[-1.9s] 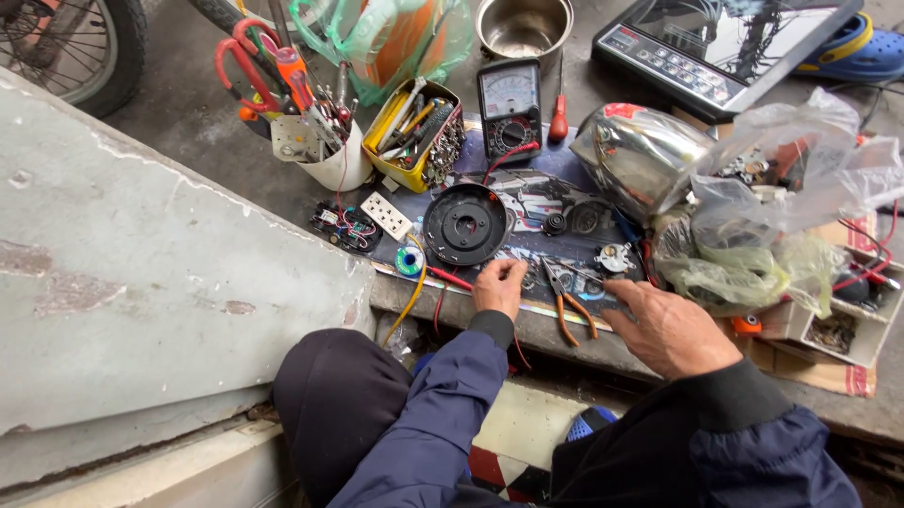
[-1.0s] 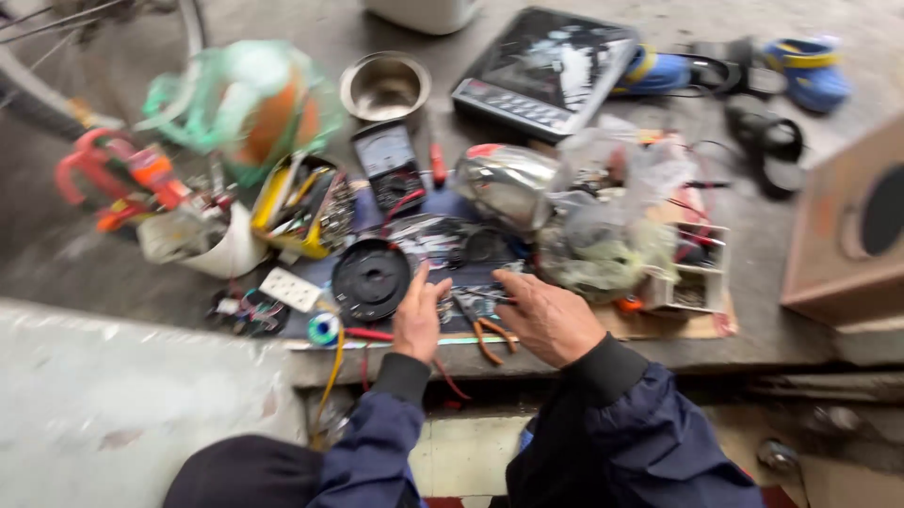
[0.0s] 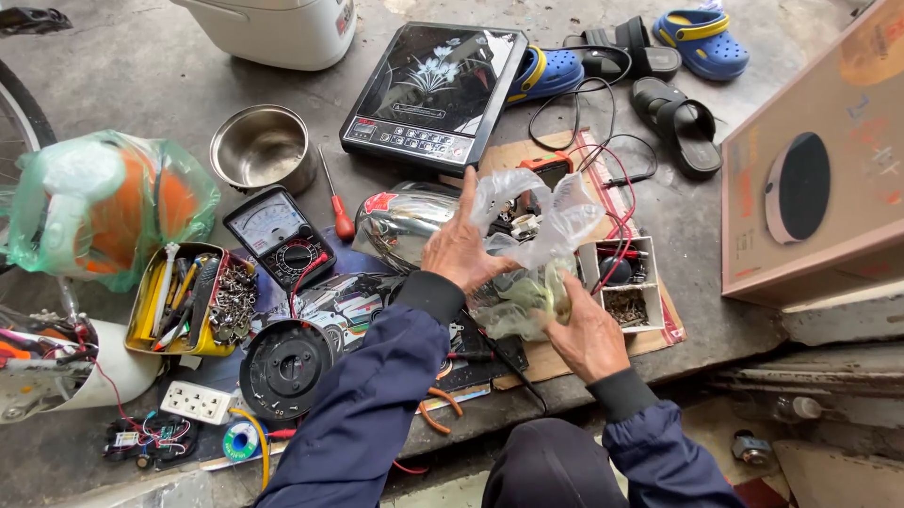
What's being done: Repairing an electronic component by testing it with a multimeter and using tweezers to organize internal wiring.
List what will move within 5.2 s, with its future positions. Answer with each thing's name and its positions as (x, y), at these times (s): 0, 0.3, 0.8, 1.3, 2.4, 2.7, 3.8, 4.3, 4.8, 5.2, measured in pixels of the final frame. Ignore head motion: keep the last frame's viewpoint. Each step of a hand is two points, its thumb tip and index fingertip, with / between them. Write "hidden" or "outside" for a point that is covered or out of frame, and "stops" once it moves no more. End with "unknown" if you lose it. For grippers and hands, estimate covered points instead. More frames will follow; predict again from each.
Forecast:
clear plastic bag of parts: (530, 226) (527, 215) (523, 226) (527, 226) (652, 155) (630, 208) (494, 335) (480, 328) (482, 333) (486, 326)
yellowish plastic bag of metal parts: (525, 299) (521, 301) (524, 289) (517, 301) (514, 287) (504, 300) (545, 292) (524, 283) (526, 281) (530, 289)
left hand: (517, 262)/(469, 164) (502, 206)/(488, 213) (496, 198)/(496, 203) (530, 247)/(528, 224) (452, 286)/(448, 308) (464, 290)/(466, 268) (485, 357)/(482, 337) (467, 335)/(458, 353) (464, 315)/(455, 331) (481, 309)/(458, 320)
right hand: (528, 313)/(559, 271) (538, 340)/(560, 294) (549, 277)/(588, 234) (528, 264)/(552, 222) (672, 160)/(729, 168) (649, 202)/(643, 201) (479, 375)/(486, 381) (548, 279)/(550, 270) (550, 297)/(555, 303) (548, 287)/(566, 297)

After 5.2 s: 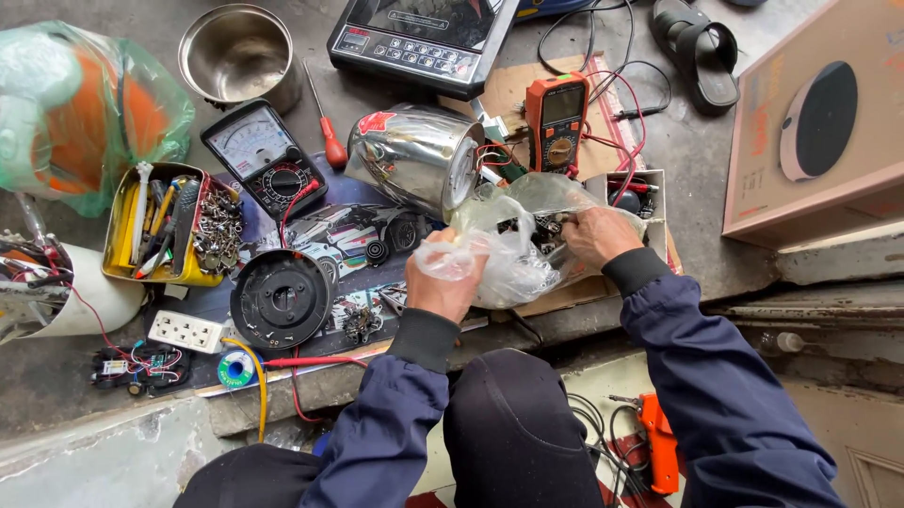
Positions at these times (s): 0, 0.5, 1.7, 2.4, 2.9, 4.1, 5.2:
clear plastic bag of parts: (494, 265) (496, 261) (496, 263) (617, 241) (793, 91) (699, 112) (699, 112)
yellowish plastic bag of metal parts: (544, 226) (549, 223) (538, 231) (507, 260) (750, 133) (702, 177) (702, 177)
white two-compartment box: (636, 212) (636, 212) (636, 212) (636, 212) (636, 212) (717, 236) (442, 341)
round black component: (627, 202) (627, 202) (627, 202) (627, 202) (627, 202) (627, 202) (444, 339)
left hand: (491, 248)/(464, 257) (475, 227)/(464, 249) (502, 230)/(466, 216) (675, 349)/(652, 351) (477, 309)/(476, 280) (494, 292)/(500, 260) (429, 359)/(405, 333)
right hand: (561, 224)/(577, 235) (569, 230)/(573, 227) (585, 235)/(571, 239) (548, 284)/(580, 226) (822, 97)/(831, 96) (752, 251)/(753, 248) (450, 384)/(426, 345)

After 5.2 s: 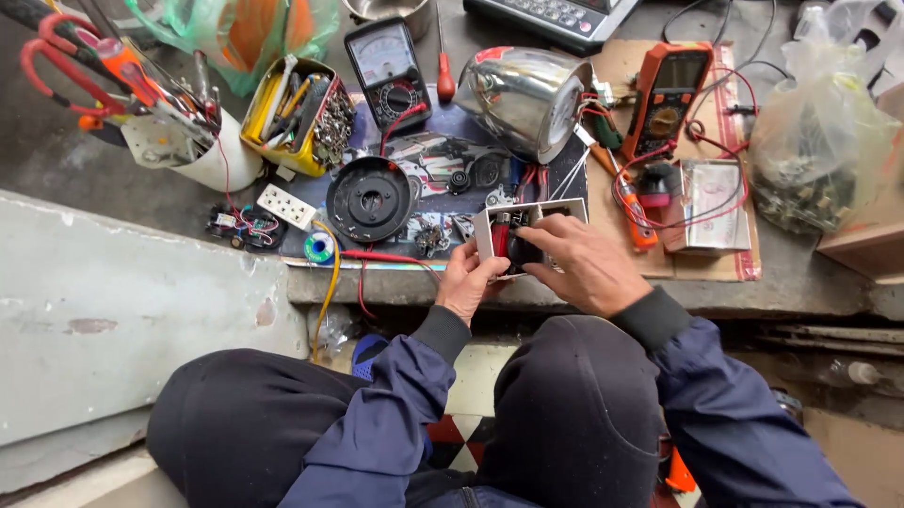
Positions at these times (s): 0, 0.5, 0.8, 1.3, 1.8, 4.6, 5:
white two-compartment box: (530, 237) (539, 247) (541, 240) (538, 237) (589, 215) (481, 191) (481, 191)
round black component: (524, 248) (531, 270) (521, 268) (587, 239) (644, 202) (25, 57) outside
left hand: (507, 261)/(484, 241) (519, 275)/(498, 250) (521, 270)/(498, 243) (519, 256)/(499, 243) (568, 214)/(541, 212) (239, 150)/(221, 145) (221, 135)/(193, 137)
right hand: (530, 271)/(518, 231) (532, 286)/(541, 252) (538, 280)/(558, 268) (582, 257)/(605, 251) (632, 216)/(649, 201) (403, 330)/(409, 335) (236, 137)/(229, 144)

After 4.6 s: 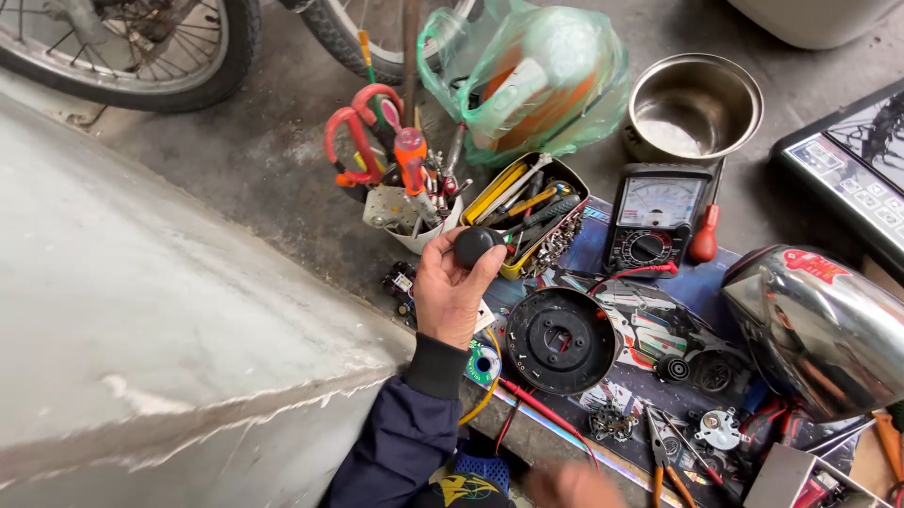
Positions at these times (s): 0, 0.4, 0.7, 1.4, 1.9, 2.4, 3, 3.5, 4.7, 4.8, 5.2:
round black component: (477, 247) (464, 253) (477, 258) (420, 266) (431, 264) (490, 273) outside (672, 468) (689, 507) outside outside
small green tape roll: hidden hidden (503, 241) (475, 198) (462, 201) (465, 173) stops
left hand: (495, 258)/(472, 235) (497, 250)/(459, 228) (512, 269)/(472, 236) (421, 270)/(421, 261) (435, 268)/(437, 262) (466, 269)/(504, 253) outside/(740, 457) (660, 485)/(661, 415) (681, 503)/(698, 459) (674, 507)/(698, 473) outside/(668, 468)
right hand: (538, 484)/(538, 487) (503, 249)/(483, 241) (506, 241)/(485, 245) (463, 214)/(477, 173) (461, 220)/(463, 178) (711, 387)/(741, 340) outside outside (672, 505)/(673, 456) (670, 507)/(672, 462) outside/(661, 459)

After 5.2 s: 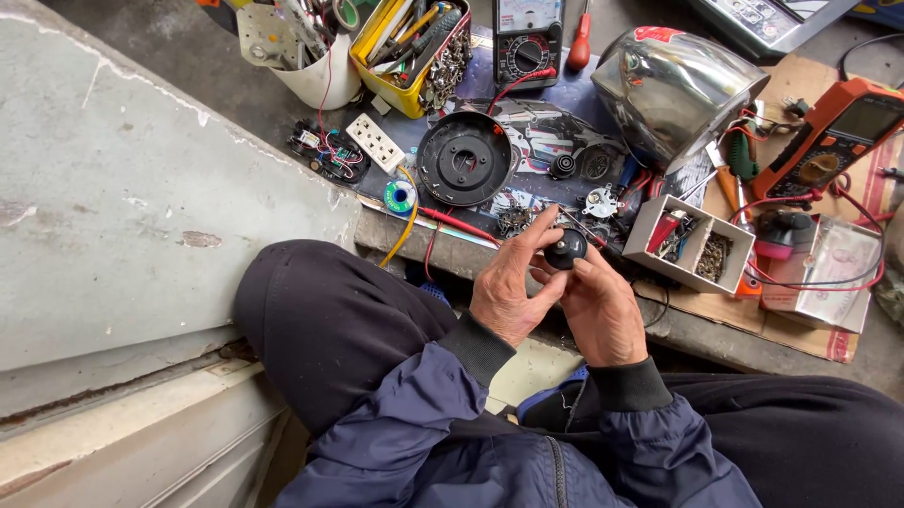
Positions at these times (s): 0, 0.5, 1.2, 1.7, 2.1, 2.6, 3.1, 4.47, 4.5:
white two-compartment box: (689, 246) (689, 246) (689, 246) (689, 246) (689, 246) (689, 246) (698, 233) (610, 300) (608, 300)
round black component: (565, 248) (558, 255) (398, 72) (401, 56) (424, 54) stops
red lighter: (661, 233) (661, 233) (661, 233) (661, 233) (661, 233) (676, 228) (757, 269) hidden hidden
left hand: (565, 271)/(555, 210) (558, 272)/(563, 230) (412, 87)/(378, 48) (398, 69)/(375, 41) (611, 171)/(625, 178) (645, 238)/(644, 207) (641, 255)/(684, 171) (624, 256)/(576, 261) (625, 255)/(572, 261)
right hand: (577, 264)/(563, 229) (580, 264)/(557, 250) (737, 257)/(736, 248) (747, 260)/(757, 257) (705, 236)/(705, 229) (679, 214)/(684, 229) (771, 255)/(781, 254) (647, 262)/(634, 262) (656, 260)/(640, 265)

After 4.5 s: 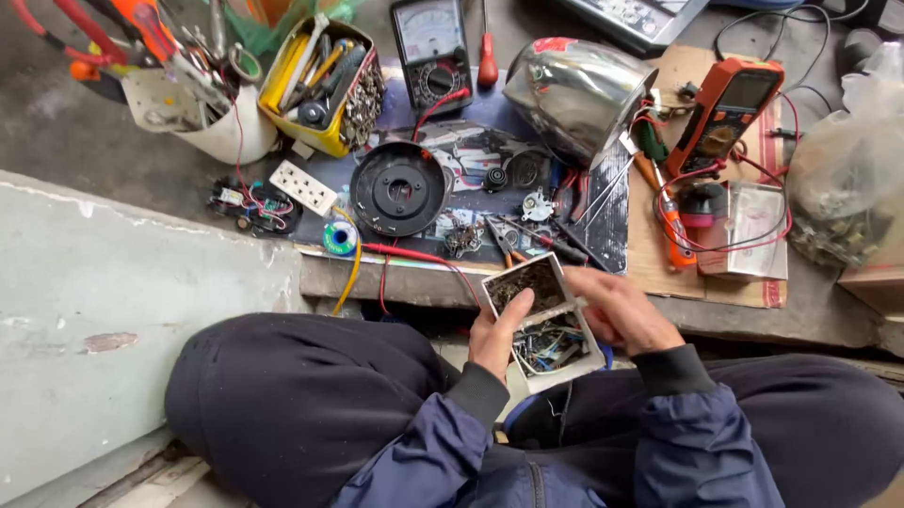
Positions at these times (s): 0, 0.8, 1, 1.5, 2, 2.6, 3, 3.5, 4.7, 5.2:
white two-compartment box: (541, 322) (451, 300) (451, 296) (463, 334) (454, 331) (457, 332) (461, 334) (464, 332) (472, 329) (501, 297)
metal tweezers: (607, 190) (594, 216) (626, 206) (590, 361) (511, 404) (506, 398) (544, 382) (520, 408) (541, 374) (687, 298)
left hand: (543, 278)/(502, 287) (425, 279)/(413, 282) (416, 293)/(419, 284) (418, 333)/(436, 325) (408, 345)/(420, 313) (412, 333)/(435, 316) (419, 338)/(434, 312) (426, 326)/(442, 322) (446, 309)/(436, 307) (485, 268)/(461, 273)
right hand: (572, 275)/(561, 280) (593, 208)/(602, 219) (638, 202)/(629, 206) (558, 365)/(573, 337) (476, 407)/(476, 379) (473, 401)/(474, 372) (509, 387)/(513, 360) (496, 405)/(490, 382) (511, 367)/(515, 358) (643, 283)/(660, 277)

